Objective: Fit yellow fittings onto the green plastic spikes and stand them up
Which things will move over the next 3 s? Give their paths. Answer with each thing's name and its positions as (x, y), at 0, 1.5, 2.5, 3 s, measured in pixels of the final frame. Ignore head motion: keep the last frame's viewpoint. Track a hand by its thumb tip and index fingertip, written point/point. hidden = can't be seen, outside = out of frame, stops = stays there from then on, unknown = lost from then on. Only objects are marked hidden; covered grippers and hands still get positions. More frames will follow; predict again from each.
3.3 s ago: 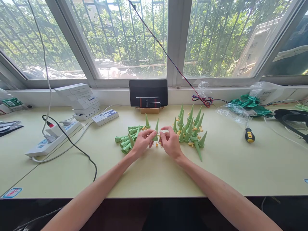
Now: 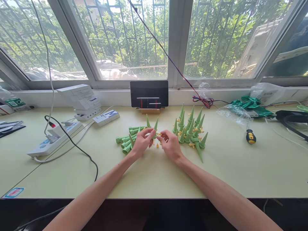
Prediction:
left hand: (156, 131)/(157, 132) (161, 139)/(158, 129) stops
right hand: (158, 136)/(159, 137) (158, 134)/(160, 143) stops

